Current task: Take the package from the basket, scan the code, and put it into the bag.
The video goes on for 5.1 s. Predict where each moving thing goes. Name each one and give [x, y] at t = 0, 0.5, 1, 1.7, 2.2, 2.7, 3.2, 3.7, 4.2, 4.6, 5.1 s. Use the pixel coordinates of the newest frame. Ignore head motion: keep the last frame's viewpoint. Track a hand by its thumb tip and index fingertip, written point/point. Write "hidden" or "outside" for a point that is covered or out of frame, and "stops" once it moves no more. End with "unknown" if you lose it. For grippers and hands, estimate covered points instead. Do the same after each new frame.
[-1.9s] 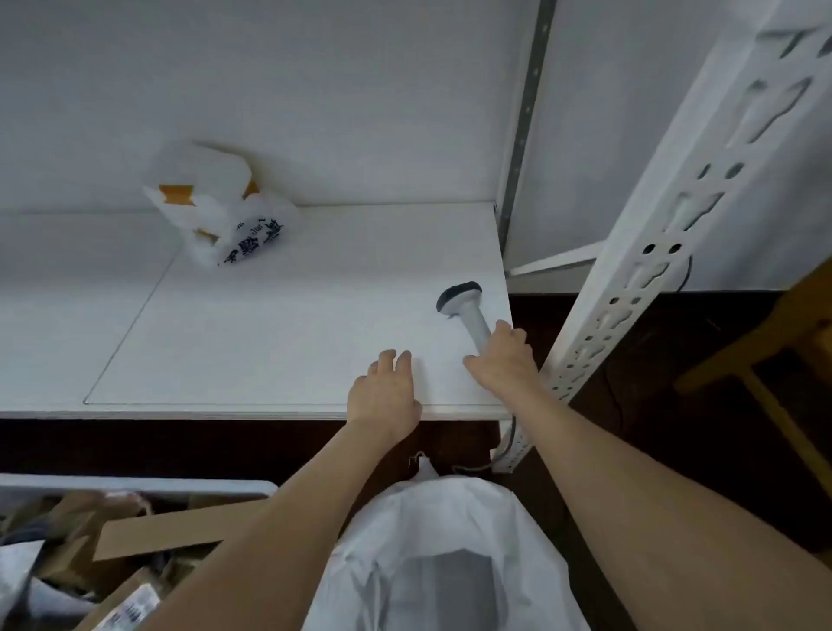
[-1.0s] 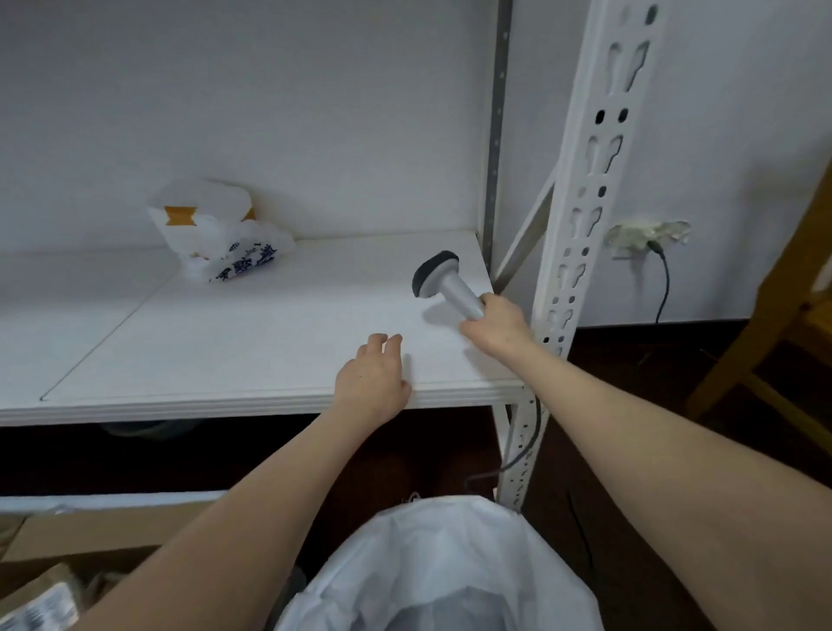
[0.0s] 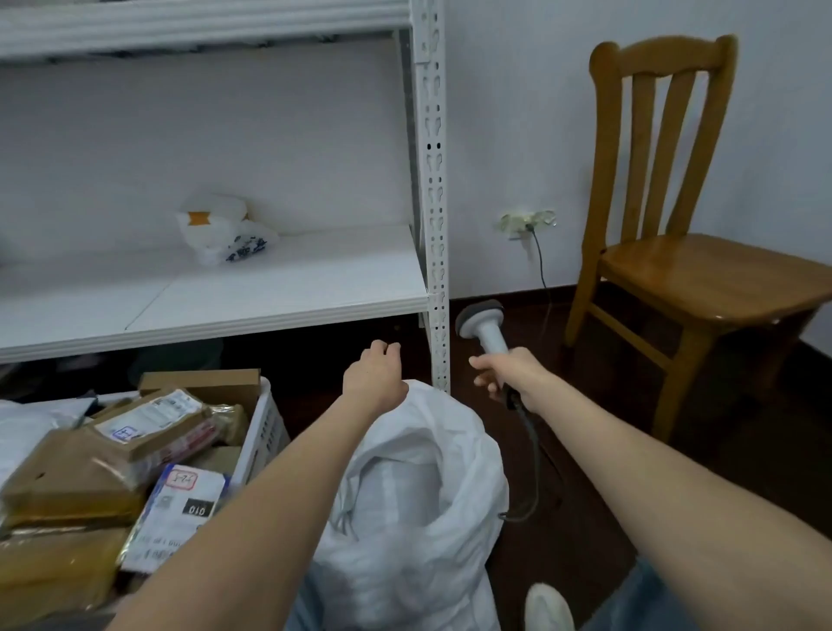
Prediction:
gray corded barcode scanner: [491, 338] [426, 374] [384, 386] [243, 411] [193, 411] [209, 381] [364, 404] [425, 444] [419, 442] [407, 430] [400, 427]
small brown box with blue-marked label: [153, 431] [153, 431] [153, 431] [153, 431] [150, 435] [268, 402] [385, 489] [393, 463] [390, 463] [365, 441] [329, 443]
left hand: [399, 380]/[393, 343] [348, 417]/[340, 389] [302, 448]/[290, 418] [133, 442]/[98, 418] [116, 425]/[96, 432] [140, 413]/[127, 397] [303, 425]/[298, 411] [383, 472]/[364, 474] [380, 460]/[387, 469] [357, 433]/[353, 435] [327, 466]/[326, 460]
right hand: [470, 363]/[482, 370] [409, 378]/[418, 394] [363, 391]/[372, 403] [216, 431]/[226, 435] [160, 429]/[177, 429] [153, 387]/[193, 393] [342, 413]/[346, 417] [405, 452]/[416, 460] [396, 447]/[403, 454] [382, 410]/[390, 435] [369, 444]/[377, 439]

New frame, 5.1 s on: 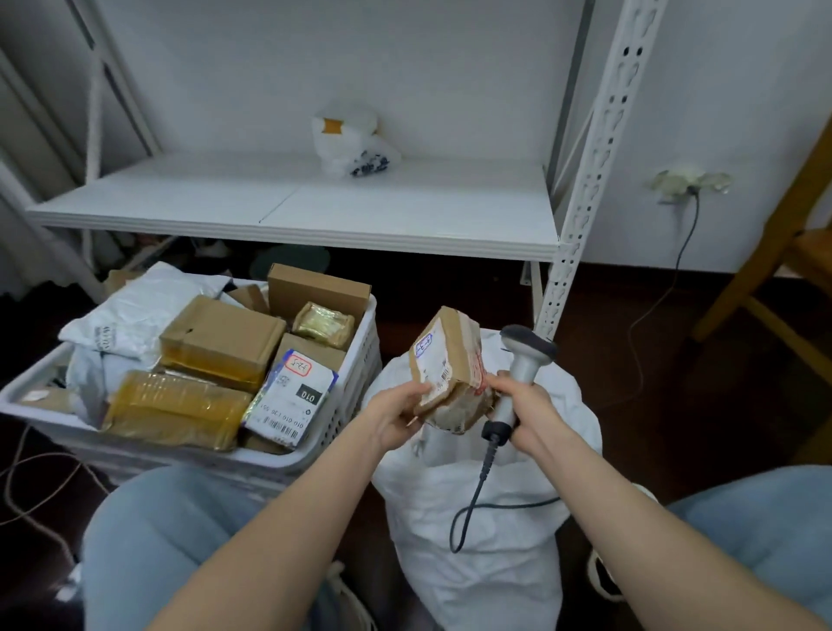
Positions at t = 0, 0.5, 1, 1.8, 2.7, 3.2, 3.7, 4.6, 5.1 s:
gray corded barcode scanner: [519, 372] [538, 382] [535, 385] [499, 464] [509, 427] [512, 409] [473, 399] [355, 378] [393, 348]
small brown box with blue-marked label: [449, 367] [458, 367] [466, 379] [430, 367] [437, 380] [463, 421] [446, 439] stops
blue-edged package with 010 label: [290, 398] [290, 398] [290, 398] [290, 398] [290, 398] [290, 398] [290, 398] [294, 392] [323, 340]
left hand: [435, 390]/[433, 385] [438, 398]/[433, 388] [443, 403]/[437, 397] [417, 390]/[390, 381] [426, 396]/[397, 390] [447, 420]/[426, 426] [413, 384]/[413, 376] [279, 369]/[272, 375] [305, 332]/[305, 312]
right hand: [481, 380]/[490, 379] [505, 379]/[509, 384] [501, 387]/[504, 392] [467, 457]/[471, 464] [483, 421]/[486, 429] [494, 404]/[497, 409] [450, 396]/[453, 402] [327, 368]/[333, 371] [359, 348]/[361, 344]

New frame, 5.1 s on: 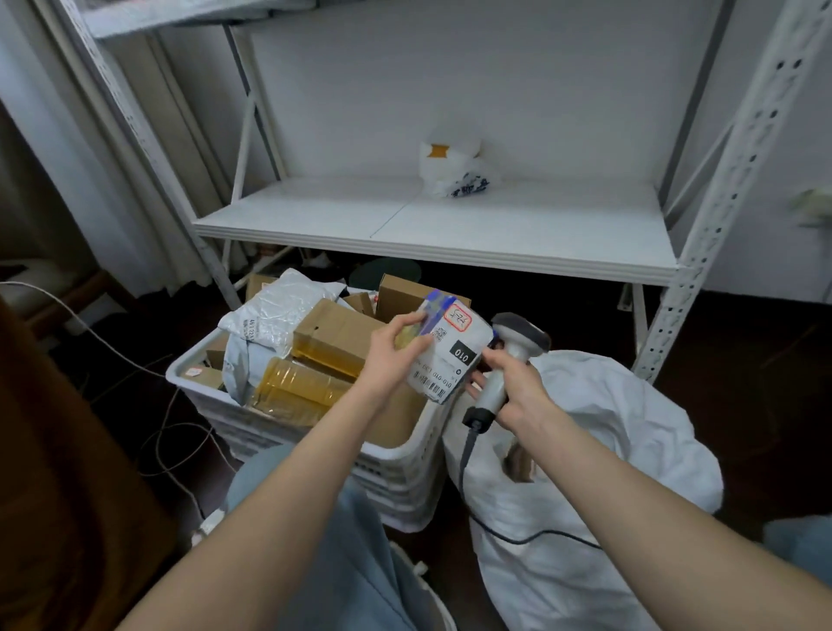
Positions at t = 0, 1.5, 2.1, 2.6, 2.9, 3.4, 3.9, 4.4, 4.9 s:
gray corded barcode scanner: [507, 359] [611, 491] [613, 488] [636, 442] [653, 410] [643, 440] [553, 382] [401, 376] [391, 375]
small brown box with blue-marked label: [521, 462] [521, 462] [521, 462] [521, 462] [521, 462] [552, 453] [538, 458] stops
blue-edged package with 010 label: [446, 345] [517, 384] [518, 385] [521, 398] [566, 429] [590, 480] [598, 467] stops
brown box wrapped in yellow tape: [300, 392] [300, 392] [300, 392] [300, 392] [300, 392] [300, 392] [300, 392] [300, 392] [322, 396]
left hand: [431, 336]/[431, 317] [517, 400]/[490, 382] [521, 402]/[495, 383] [530, 404]/[506, 389] [579, 420]/[553, 409] [568, 460]/[560, 448] [489, 389]/[484, 375] [302, 340]/[278, 332] [285, 335]/[267, 362]
right hand: [475, 355]/[476, 352] [576, 490]/[581, 502] [579, 487]/[582, 498] [607, 436]/[608, 441] [629, 404]/[632, 408] [620, 437]/[623, 439] [532, 384]/[536, 387] [375, 379]/[382, 380] [360, 374]/[368, 377]

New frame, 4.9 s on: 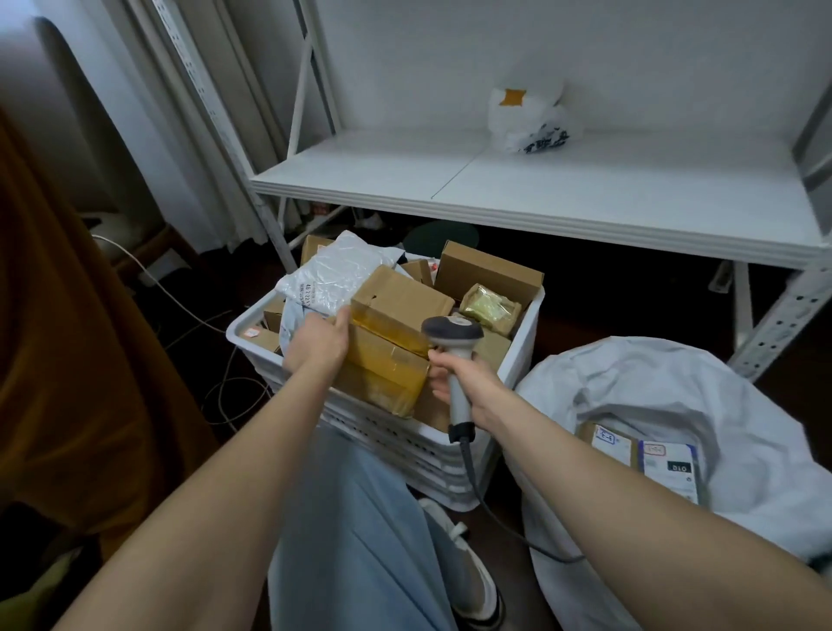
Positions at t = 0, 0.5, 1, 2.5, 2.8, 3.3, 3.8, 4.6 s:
gray corded barcode scanner: [456, 358] [629, 360] [784, 429] [755, 450] [777, 439] [775, 454] [731, 512] [736, 519]
brown box wrapped in yellow tape: [378, 371] [516, 319] [638, 359] [660, 374] [675, 383] [656, 403] [621, 428] [617, 424]
left hand: [343, 306]/[324, 332] [461, 309]/[454, 298] [552, 344]/[566, 353] [648, 400]/[583, 343] [633, 375]/[601, 384] [622, 412]/[601, 399] [610, 448]/[574, 408] [598, 447]/[571, 410]
right hand: [423, 354]/[430, 357] [606, 331]/[597, 338] [741, 375]/[716, 385] [699, 419]/[713, 420] [708, 434]/[741, 421] [716, 450]/[744, 435] [685, 500]/[680, 513] [684, 511]/[692, 524]

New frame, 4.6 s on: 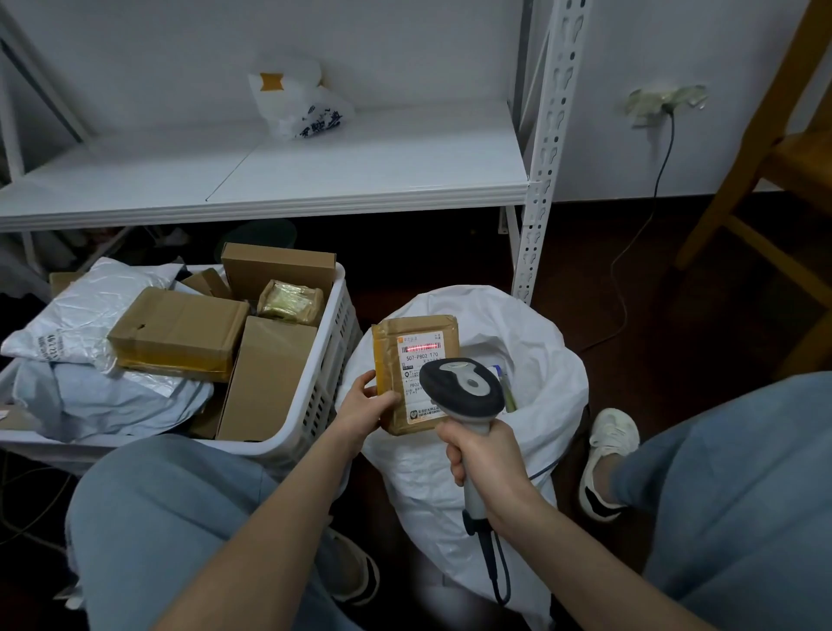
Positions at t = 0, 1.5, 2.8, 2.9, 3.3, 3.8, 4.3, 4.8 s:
gray corded barcode scanner: [469, 419] [491, 348] [302, 318] [276, 317] [238, 335] [349, 300] [476, 329] [515, 354]
brown box wrapped in yellow tape: [416, 372] [450, 351] [433, 378] stops
brown cardboard box with yellow-taped side: [179, 333] [179, 333] [187, 329] [207, 337] [206, 338] [284, 304] [391, 327] [424, 339]
left hand: [400, 398]/[379, 374] [463, 362]/[452, 335] [226, 323]/[211, 298] [173, 316]/[144, 289] [127, 318]/[119, 323] [189, 315]/[179, 316] [306, 325]/[320, 315] [362, 344]/[364, 345]
right hand: [437, 429]/[441, 437] [469, 350]/[473, 353] [279, 327]/[292, 331] [249, 327]/[264, 330] [204, 346]/[222, 339] [321, 287]/[321, 295] [439, 323]/[449, 322] [480, 331]/[485, 340]

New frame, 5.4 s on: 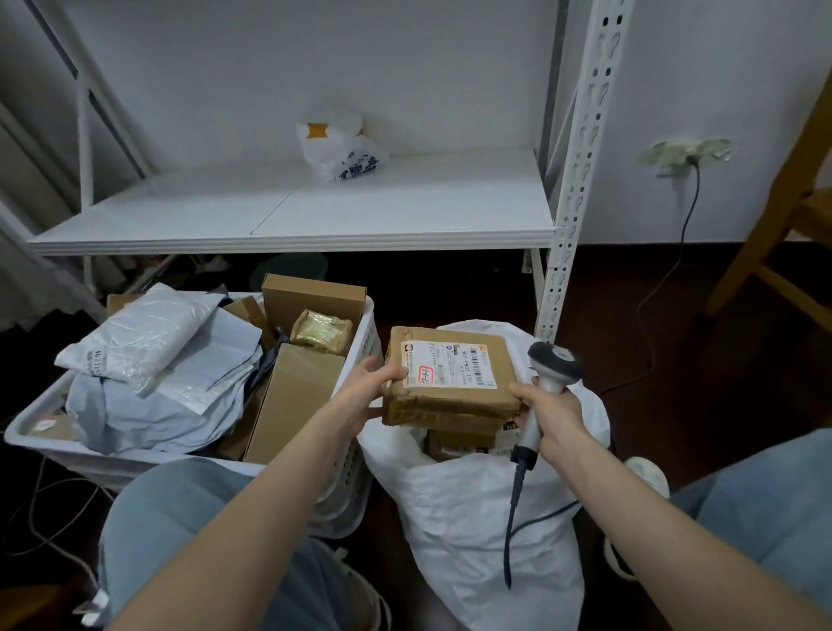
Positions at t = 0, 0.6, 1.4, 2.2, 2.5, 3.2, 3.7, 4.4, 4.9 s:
gray corded barcode scanner: [545, 390] [527, 412] [522, 439] [502, 476] [503, 474] [548, 365] [531, 397] [499, 395] [376, 357]
brown box wrapped in yellow tape: [462, 441] [462, 441] [462, 441] [462, 441] [462, 441] [462, 441] [468, 388] [461, 390] [437, 389]
brown cardboard box with yellow-taped side: [451, 379] [459, 376] [444, 382] [429, 388] [431, 386] [496, 379] [526, 393] stops
left hand: [409, 371]/[390, 360] [430, 394]/[412, 387] [425, 407]/[410, 394] [416, 413]/[393, 400] [418, 412]/[394, 399] [490, 387]/[461, 380] [476, 423]/[479, 396] [444, 414]/[443, 399] [321, 385]/[318, 365]
right hand: [511, 388]/[524, 382] [486, 406]/[500, 400] [491, 443]/[495, 447] [473, 488]/[479, 501] [474, 486]/[482, 499] [525, 366]/[529, 367] [514, 402]/[523, 397] [474, 398]/[486, 401] [352, 365]/[366, 362]

